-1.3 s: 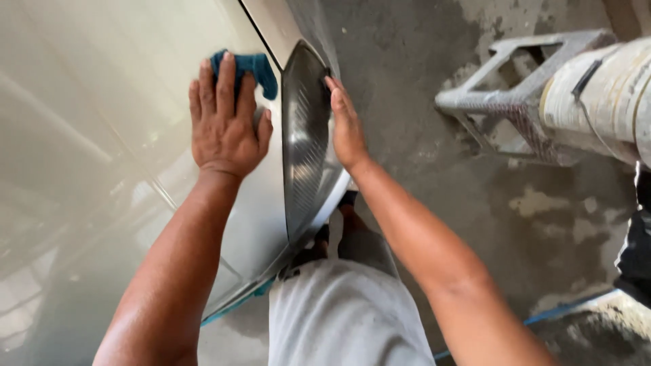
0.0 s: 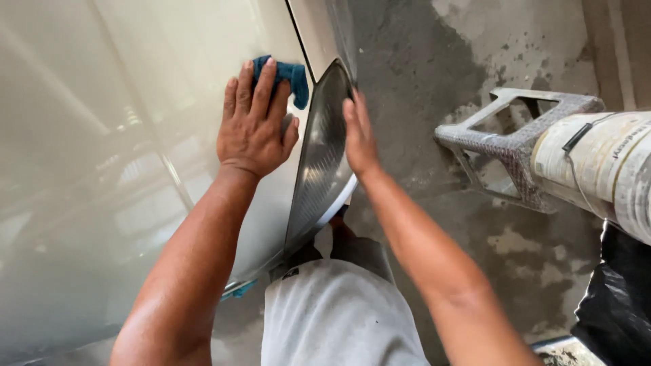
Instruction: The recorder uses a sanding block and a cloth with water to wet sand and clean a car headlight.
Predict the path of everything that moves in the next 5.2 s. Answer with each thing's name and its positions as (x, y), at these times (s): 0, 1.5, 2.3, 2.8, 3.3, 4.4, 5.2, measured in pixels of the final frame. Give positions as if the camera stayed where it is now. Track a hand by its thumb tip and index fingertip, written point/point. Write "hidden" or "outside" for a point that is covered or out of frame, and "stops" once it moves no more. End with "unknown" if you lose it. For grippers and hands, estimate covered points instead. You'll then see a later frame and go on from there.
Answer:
small blue cloth: (285, 75) (287, 76) (288, 76) (288, 74) (352, 177) hidden hidden
dark gray sanding block: hidden (345, 77) (327, 178) (326, 182) (385, 193) (416, 234) (392, 284)
left hand: (294, 119)/(285, 79) (295, 120)/(285, 78) (292, 119)/(284, 81) (292, 119)/(284, 79) (330, 226)/(331, 205) (335, 170)/(361, 147) (293, 273)/(292, 264)
right hand: (353, 105)/(355, 90) (317, 126)/(347, 88) (300, 216)/(309, 178) (302, 213)/(307, 185) (385, 202)/(387, 181) (416, 244)/(417, 224) (392, 291)/(394, 269)

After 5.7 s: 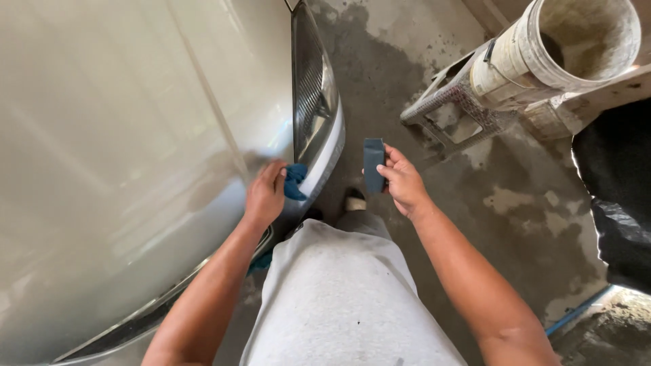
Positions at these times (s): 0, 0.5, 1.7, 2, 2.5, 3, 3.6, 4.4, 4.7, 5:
small blue cloth: (295, 181) (366, 174) (650, 17) outside hidden hidden (631, 8) outside outside outside
dark gray sanding block: (373, 166) (444, 166) (615, 103) (594, 61) (587, 18) (575, 23) (574, 26) (557, 53) (622, 21) (611, 26)
left hand: (282, 172)/(285, 165) (354, 154)/(355, 146) (639, 29)/(645, 3) (595, 50)/(590, 55) (581, 21)/(576, 17) (571, 28)/(568, 24) (568, 31)/(566, 26) (552, 57)/(547, 59) (622, 31)/(617, 30) (616, 21)/(605, 24)
right hand: (379, 166)/(375, 144) (451, 169)/(446, 150) (620, 104)/(619, 95) (602, 64)/(603, 60) (576, 53)/(576, 48) (543, 61)/(543, 48) (603, 40)/(604, 27) outside outside (643, 14)/(622, 28)

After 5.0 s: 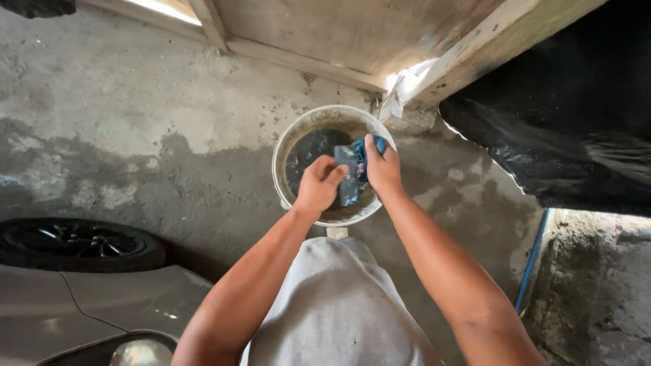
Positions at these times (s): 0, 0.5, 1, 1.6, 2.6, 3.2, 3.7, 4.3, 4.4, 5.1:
small blue cloth: (369, 148) (355, 135) (354, 145) (333, 153) (333, 163) (330, 184) (334, 193) (350, 138) (338, 137) (348, 157)
dark gray sanding block: (347, 175) (344, 178) (342, 178) (336, 190) (302, 160) (314, 159) (313, 159) (342, 164) (342, 167) (336, 189)
left hand: (347, 169)/(340, 173) (343, 172)/(348, 167) (342, 178)/(351, 163) (336, 169)/(343, 163) (298, 174)/(298, 155) (308, 174)/(304, 154) (304, 171)/(302, 154) (348, 163)/(353, 152) (341, 165)/(346, 155) (333, 183)/(341, 164)
right hand: (369, 137)/(364, 147) (358, 131)/(362, 127) (351, 140)/(353, 144) (325, 147)/(342, 143) (358, 158)/(358, 132) (338, 194)/(335, 182) (336, 202)/(333, 196) (348, 140)/(355, 135) (354, 133)/(351, 140) (342, 140)/(348, 146)

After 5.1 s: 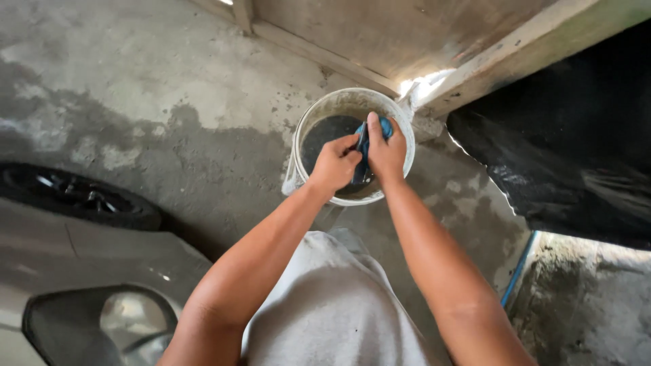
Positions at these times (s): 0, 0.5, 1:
small blue cloth: (377, 131) (363, 157) (227, 250)
dark gray sanding block: (359, 163) (343, 187) (243, 260)
left hand: (358, 157)/(367, 140) (340, 188)/(342, 169) (240, 264)/(228, 247)
right hand: (371, 117)/(374, 126) (374, 134)/(358, 139) (227, 262)/(213, 244)

